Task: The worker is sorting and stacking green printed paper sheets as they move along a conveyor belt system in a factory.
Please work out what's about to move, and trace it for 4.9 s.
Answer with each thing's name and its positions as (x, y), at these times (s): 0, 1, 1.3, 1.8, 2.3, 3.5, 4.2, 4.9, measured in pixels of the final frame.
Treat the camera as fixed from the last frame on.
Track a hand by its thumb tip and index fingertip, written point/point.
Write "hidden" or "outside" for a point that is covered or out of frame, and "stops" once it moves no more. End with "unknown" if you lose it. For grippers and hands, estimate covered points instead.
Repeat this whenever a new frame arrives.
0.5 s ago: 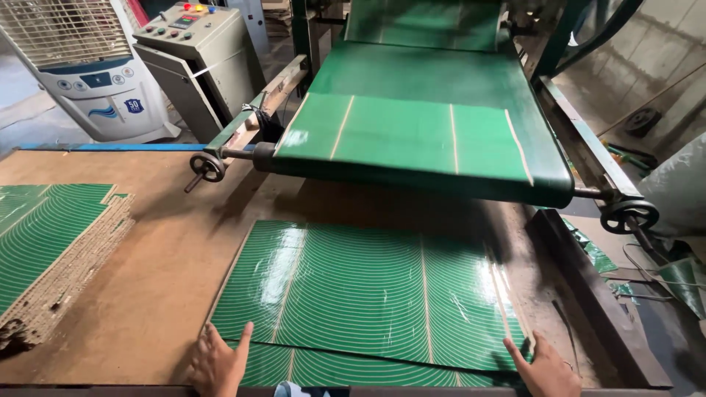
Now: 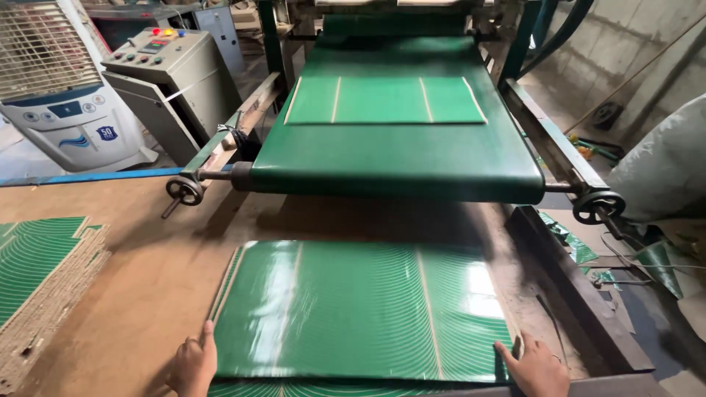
stack of green printed sheets: (362, 314) (359, 312) (367, 331) (362, 310) (370, 312) (377, 316) (370, 318) (361, 311)
left hand: (208, 323)/(198, 343) (249, 355)/(193, 350) (238, 354)/(208, 374) (239, 347)/(189, 350) (238, 349)/(195, 351) (233, 362)/(187, 351) (235, 355)/(201, 352) (238, 354)/(198, 351)
right hand: (501, 341)/(531, 325) (490, 342)/(516, 335) (506, 326)/(541, 316) (496, 335)/(526, 326) (503, 327)/(537, 317) (505, 330)/(539, 317) (504, 334)/(536, 310) (494, 335)/(534, 316)

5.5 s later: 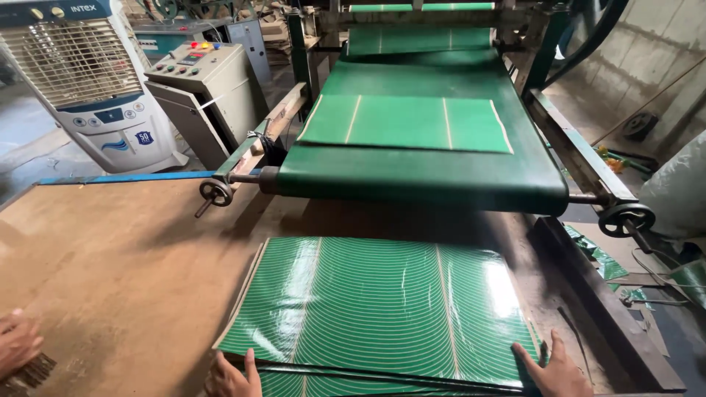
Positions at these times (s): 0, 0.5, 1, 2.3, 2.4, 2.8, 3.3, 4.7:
stack of green printed sheets: (377, 315) (377, 341) (376, 314) (382, 319) (385, 318) (389, 349) (383, 311) (383, 319)
left hand: (251, 350)/(217, 350) (265, 355)/(209, 348) (262, 358)/(211, 346) (258, 357)/(210, 348) (262, 358)/(208, 349) (258, 356)/(221, 343) (251, 349)/(204, 354) (251, 351)/(209, 350)
right hand: (518, 345)/(559, 329) (525, 340)/(555, 329) (525, 339)/(553, 330) outside/(599, 379) unknown

